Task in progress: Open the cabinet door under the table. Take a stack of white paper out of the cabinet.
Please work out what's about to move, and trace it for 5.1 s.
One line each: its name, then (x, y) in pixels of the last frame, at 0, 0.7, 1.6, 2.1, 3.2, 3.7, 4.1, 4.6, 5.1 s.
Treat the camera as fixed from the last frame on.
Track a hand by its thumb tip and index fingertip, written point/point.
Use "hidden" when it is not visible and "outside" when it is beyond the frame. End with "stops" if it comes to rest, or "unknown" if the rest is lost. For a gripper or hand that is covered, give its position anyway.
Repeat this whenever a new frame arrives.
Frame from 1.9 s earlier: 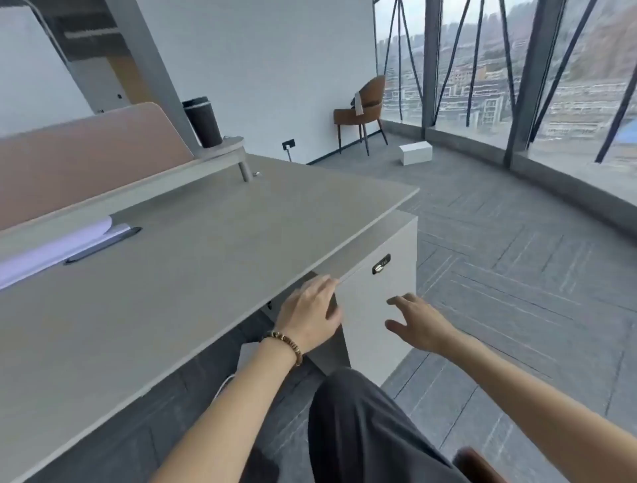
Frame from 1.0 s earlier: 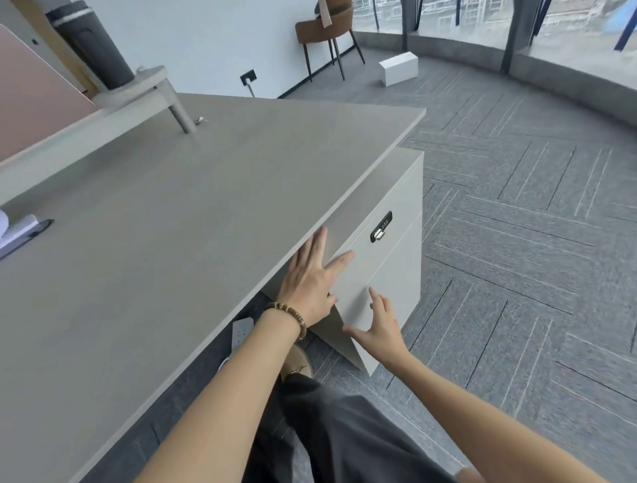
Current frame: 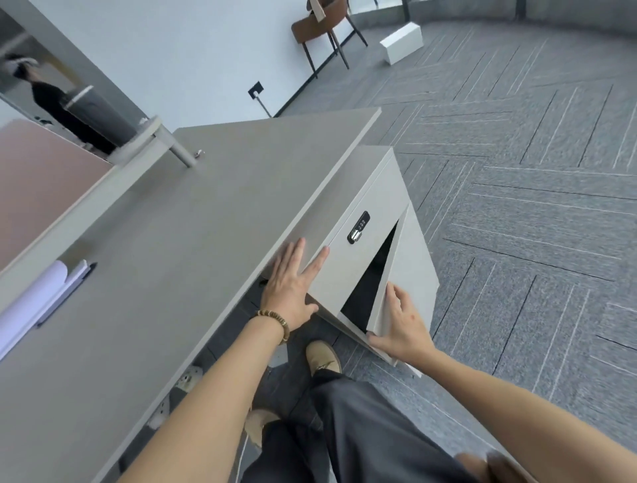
light gray cabinet door: (409, 279) (470, 287) (484, 258) (441, 243) stops
left hand: (315, 303)/(324, 244) (338, 311)/(327, 242) (346, 307)/(327, 241) (393, 294)/(375, 264) (399, 315)/(383, 304) (402, 326)/(378, 312) (399, 328)/(370, 322) (398, 328)/(371, 322) (410, 346)/(382, 334)
right hand: (367, 334)/(390, 281) (525, 319)/(513, 297) (505, 253)/(547, 212) (477, 266)/(504, 231) (414, 298)/(427, 285) (408, 305)/(418, 289) (402, 300)/(413, 286) (410, 295)/(414, 290) (434, 316)/(434, 308)

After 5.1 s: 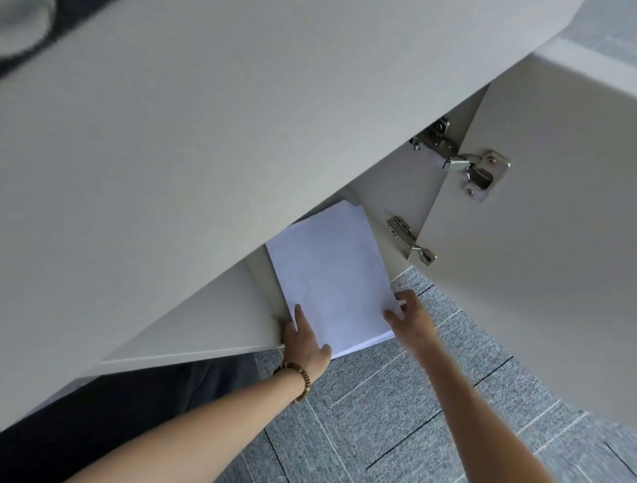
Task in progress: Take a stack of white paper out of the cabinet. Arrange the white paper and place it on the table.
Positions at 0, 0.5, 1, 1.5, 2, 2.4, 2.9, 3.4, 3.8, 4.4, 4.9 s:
stack of white paper: (333, 278) (349, 302) (351, 317) (346, 374) hidden hidden hidden hidden hidden hidden hidden
left hand: (327, 345)/(294, 306) (338, 361)/(294, 327) (342, 354)/(334, 345) (316, 406)/(308, 370) unknown
right hand: (387, 315)/(393, 300) (382, 341)/(398, 329) (384, 349)/(402, 334) (384, 417)/(410, 379) unknown

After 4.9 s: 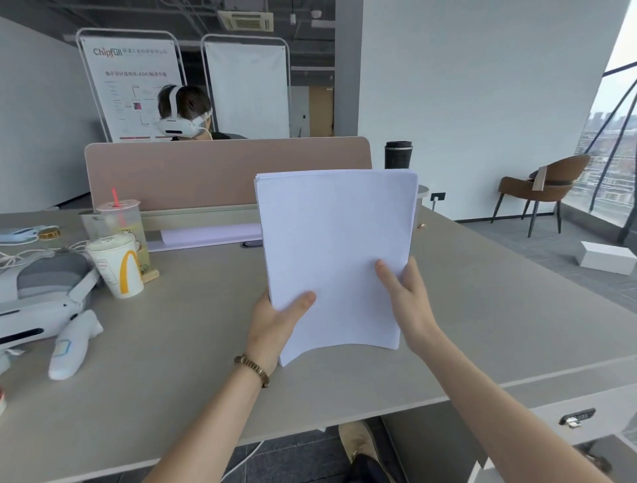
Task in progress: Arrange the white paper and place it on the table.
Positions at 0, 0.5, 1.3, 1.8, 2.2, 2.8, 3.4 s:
stack of white paper: (336, 261) (335, 259) (405, 257) (448, 258) (452, 252) stops
left hand: (312, 293)/(304, 281) (314, 312)/(310, 308) (393, 289)/(378, 274) (442, 274)/(418, 270) (449, 266)/(425, 263) (440, 258)/(414, 257) (437, 253)/(415, 256)
right hand: (377, 262)/(380, 257) (371, 304)/(375, 286) (439, 294)/(446, 286) (479, 278)/(482, 273) (481, 268)/(484, 265) (481, 263)/(485, 263) (485, 254)/(497, 245)

